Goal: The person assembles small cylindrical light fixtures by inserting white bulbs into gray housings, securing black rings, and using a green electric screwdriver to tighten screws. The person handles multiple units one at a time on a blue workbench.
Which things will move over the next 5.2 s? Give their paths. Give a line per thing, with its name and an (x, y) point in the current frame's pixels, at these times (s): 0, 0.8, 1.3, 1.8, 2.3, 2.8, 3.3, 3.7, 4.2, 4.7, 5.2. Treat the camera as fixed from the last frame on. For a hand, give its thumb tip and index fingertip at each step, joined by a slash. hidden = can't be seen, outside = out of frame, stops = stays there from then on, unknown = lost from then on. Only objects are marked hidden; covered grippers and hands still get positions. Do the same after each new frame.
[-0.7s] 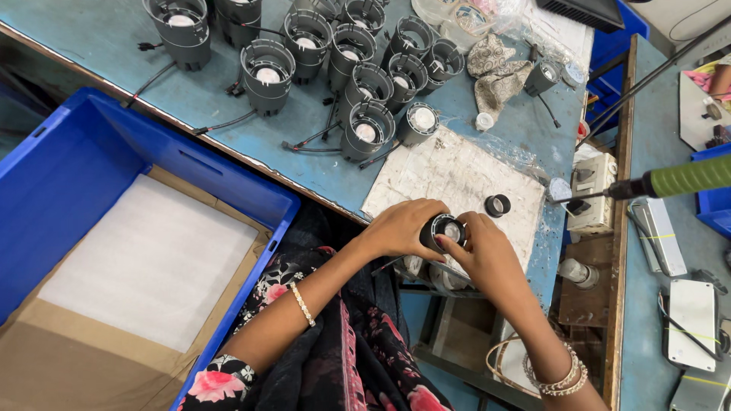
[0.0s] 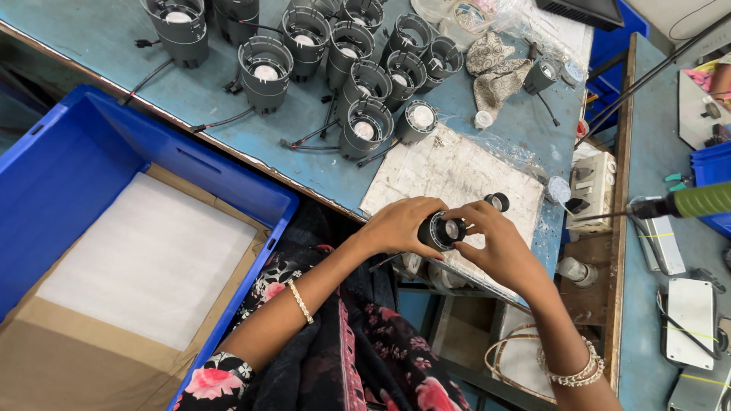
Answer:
right hand: (456, 246)/(446, 215) (442, 239)/(453, 218) (441, 242)/(452, 213) (447, 245)/(450, 215) (441, 236)/(458, 224) (438, 236)/(459, 227) (440, 242)/(451, 215) (442, 243)/(449, 214) (437, 233)/(460, 223) (444, 247)/(446, 212) (446, 246)/(446, 214)

